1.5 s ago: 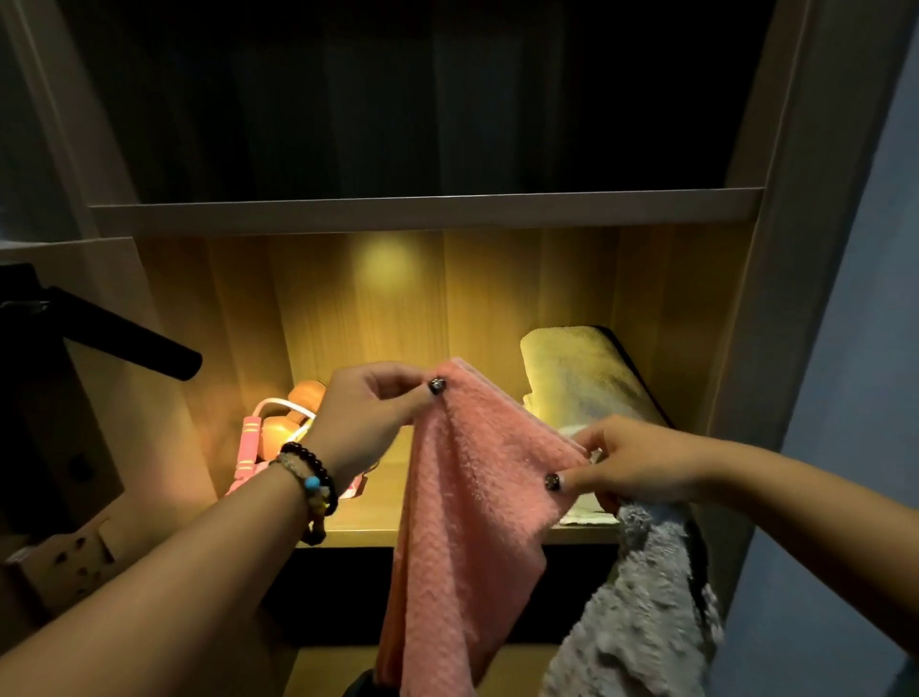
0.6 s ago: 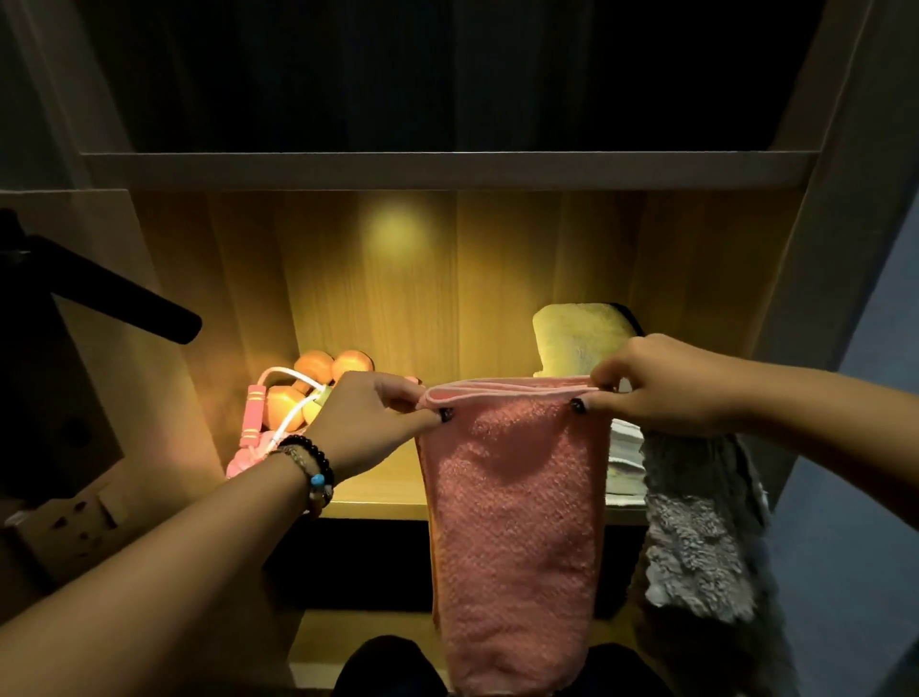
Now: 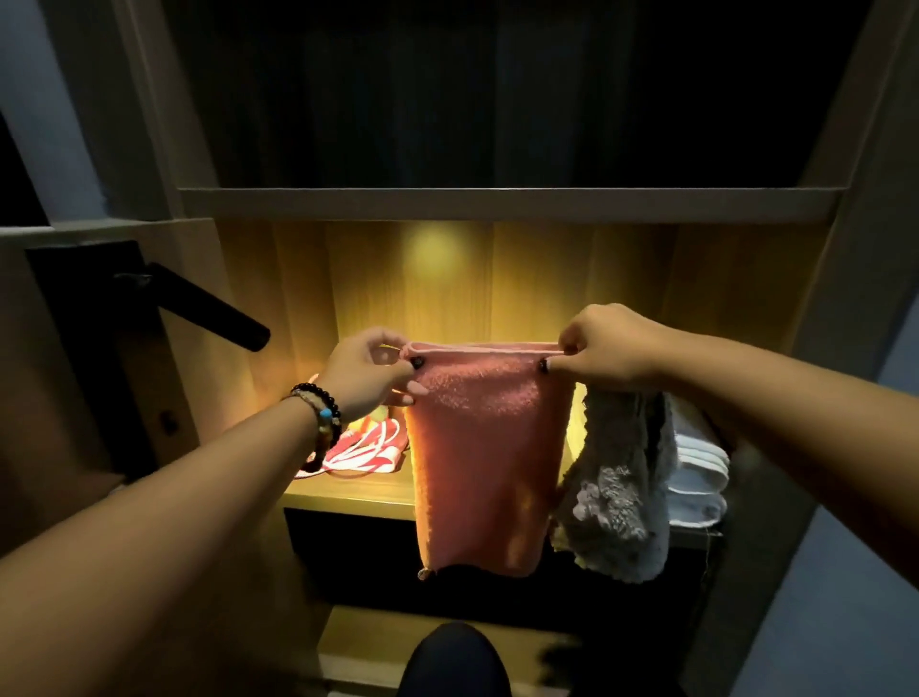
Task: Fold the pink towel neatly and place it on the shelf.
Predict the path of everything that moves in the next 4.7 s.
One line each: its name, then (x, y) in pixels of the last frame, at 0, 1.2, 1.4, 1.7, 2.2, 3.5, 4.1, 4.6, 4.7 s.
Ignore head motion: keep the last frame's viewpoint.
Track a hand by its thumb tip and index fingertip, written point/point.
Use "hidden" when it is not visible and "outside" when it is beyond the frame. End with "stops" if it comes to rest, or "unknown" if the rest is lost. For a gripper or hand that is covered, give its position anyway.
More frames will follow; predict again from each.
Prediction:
pink towel: (485, 457) (498, 377) (490, 483) (487, 532) (469, 556) (479, 558) (473, 567) stops
grey fluffy cloth: (617, 489) (590, 491) (584, 627) outside outside outside outside outside outside
left hand: (411, 372)/(414, 352) (453, 400)/(452, 378) (443, 533)/(445, 511) (441, 608)/(441, 585) (422, 580)/(416, 597) (432, 650)/(463, 604) (427, 616)/(434, 602) (437, 591)/(423, 589) (438, 594)/(428, 581)
right hand: (533, 358)/(564, 372) (566, 411)/(569, 399) (562, 543)/(563, 535) (565, 626)/(569, 618) (562, 641)/(556, 638) (532, 675)/(511, 610) (533, 627)/(517, 604) (511, 580)/(523, 569) (521, 605)/(514, 588)

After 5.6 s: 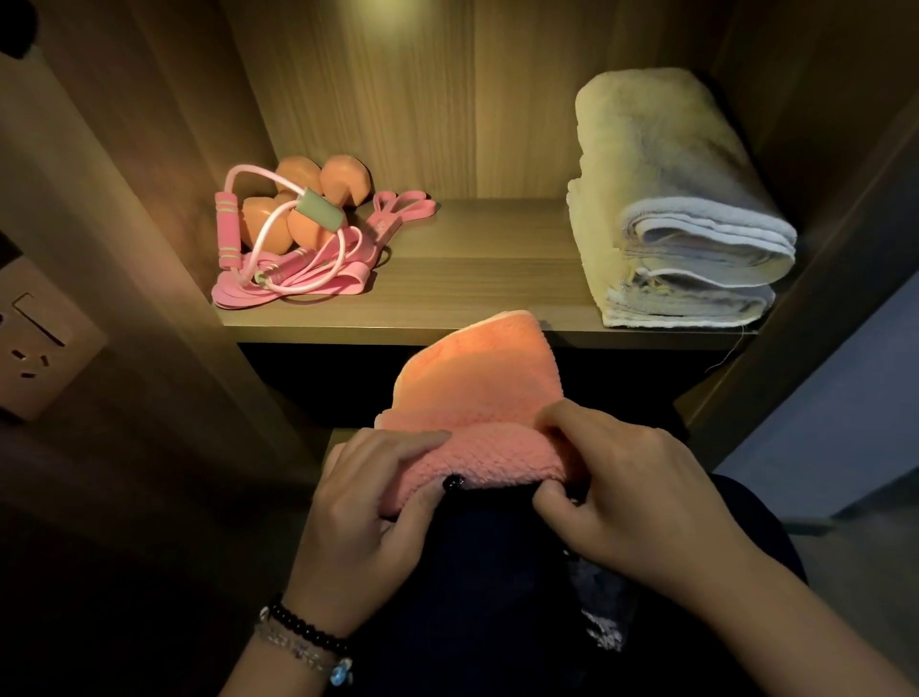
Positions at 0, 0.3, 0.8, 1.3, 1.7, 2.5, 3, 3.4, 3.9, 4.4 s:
pink towel: (481, 414) (477, 433) (468, 414) (478, 416) (473, 437) (477, 441) (499, 456) (509, 440) (447, 365) (473, 380)
grey fluffy cloth: (603, 611) (624, 606) (602, 620) (585, 632) (616, 603) (560, 567) (575, 565) (583, 563) (584, 576) (556, 533)
left hand: (448, 475)/(450, 433) (442, 461)/(409, 426) (432, 404)/(399, 391) (459, 472)/(453, 410) (470, 467)/(446, 429) (475, 463)/(446, 423) (498, 461)/(455, 458) (508, 478)/(495, 406) (447, 412)/(423, 386) (482, 443)/(460, 398)
right hand: (546, 486)/(535, 442) (561, 478)/(547, 448) (532, 435)/(514, 408) (561, 520)/(529, 421) (530, 477)/(548, 461) (513, 482)/(524, 422) (529, 416)/(541, 428) (533, 381)/(559, 429) (547, 391)/(538, 435) (522, 326)/(479, 377)

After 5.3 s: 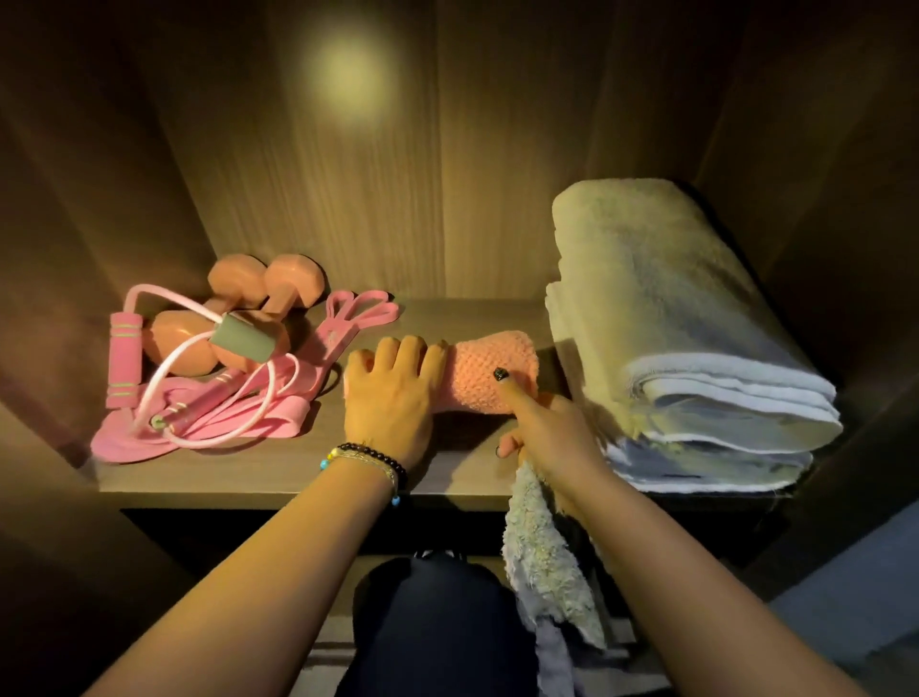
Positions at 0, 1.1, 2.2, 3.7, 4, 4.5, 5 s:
pink towel: (467, 374) (492, 343) (507, 287) (493, 302) stops
grey fluffy cloth: (549, 568) (523, 519) (512, 507) outside outside outside outside
left hand: (408, 411)/(423, 358) (471, 393)/(489, 335) (476, 306)/(482, 235) outside outside (377, 689)/(393, 659) (376, 672)/(390, 678)
right hand: (507, 373)/(511, 416) (542, 385)/(559, 357) (524, 385)/(535, 359) (676, 670)/(648, 664) (641, 696)/(629, 668) outside outside

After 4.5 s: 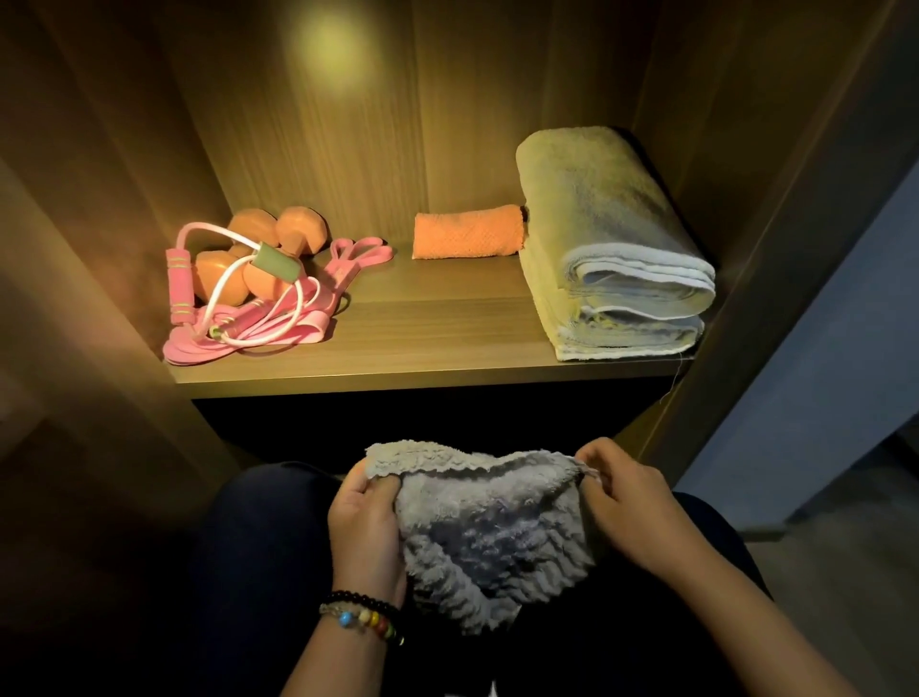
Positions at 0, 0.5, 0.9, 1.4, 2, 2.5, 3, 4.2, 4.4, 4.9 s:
grey fluffy cloth: (488, 525) (489, 528) (488, 497) (491, 520) (511, 562) (508, 538) (513, 525) (545, 366) (495, 347) (484, 350)
left hand: (399, 475)/(409, 454) (397, 463)/(408, 466) (442, 477)/(453, 462) (438, 475)/(440, 462) (483, 475)/(489, 459) (488, 495)/(492, 463) (457, 471)/(462, 455) (441, 275)/(454, 251) (433, 273)/(438, 247) (415, 297)/(413, 265)
right hand: (578, 477)/(571, 478) (576, 468)/(568, 461) (541, 487)/(501, 466) (521, 478)/(515, 470) (520, 484)/(513, 494) (510, 484)/(510, 488) (549, 483)/(569, 513) (554, 245)/(542, 260) (544, 252)/(532, 258) (527, 268)/(515, 247)

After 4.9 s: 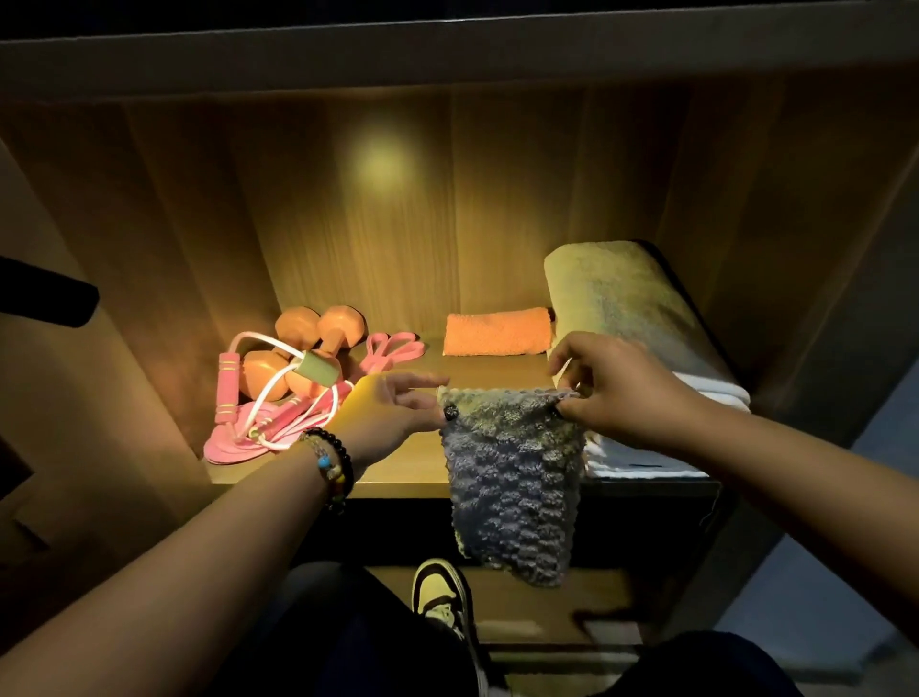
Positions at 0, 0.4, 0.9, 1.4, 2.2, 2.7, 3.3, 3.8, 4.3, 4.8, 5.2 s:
grey fluffy cloth: (513, 481) (477, 333) (437, 501) (438, 544) (437, 573) (436, 571) (446, 602) (443, 600) (442, 619) stops
left hand: (445, 422)/(445, 389) (412, 265)/(415, 243) (392, 584)/(402, 556) (388, 641)/(394, 630) (387, 658)/(414, 647) (400, 669)/(414, 639) (407, 652)/(387, 646) (403, 693)/(433, 650) (414, 686)/(413, 664) (425, 651)/(399, 648) (409, 679)/(418, 634)
right hand: (556, 400)/(544, 380) (515, 239)/(510, 234) (506, 578)/(489, 561) (507, 643)/(494, 617) (499, 645)/(481, 638) (493, 647)/(478, 625) (487, 633)/(488, 634) (490, 687)/(470, 639) (490, 665)/(470, 653) (492, 647)/(488, 639) (498, 692)/(476, 650)

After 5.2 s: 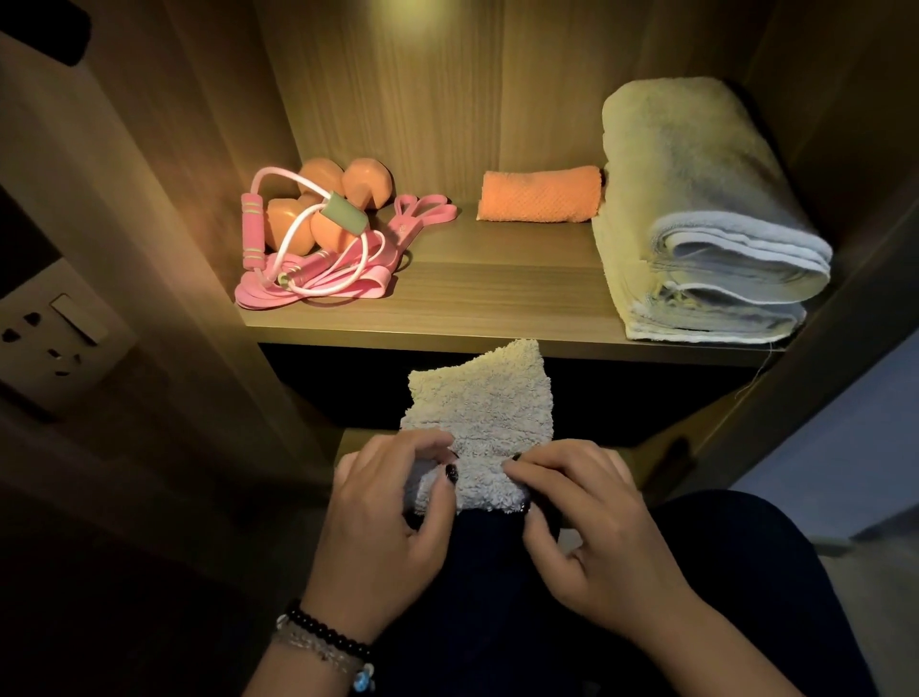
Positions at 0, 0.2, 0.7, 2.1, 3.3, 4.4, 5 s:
grey fluffy cloth: (481, 431) (480, 434) (482, 459) (477, 474) (462, 435) (540, 296) (537, 249)
left hand: (448, 478)/(456, 444) (456, 504)/(465, 456) (458, 483)/(430, 443) (468, 483)/(435, 461) (456, 441)/(419, 408) (521, 294)/(507, 271) (545, 293)/(542, 243)
right hand: (531, 499)/(510, 466) (525, 497)/(507, 449) (534, 485)/(508, 469) (530, 496)/(505, 465) (499, 429)/(484, 435) (567, 288)/(570, 270) (579, 250)/(589, 218)

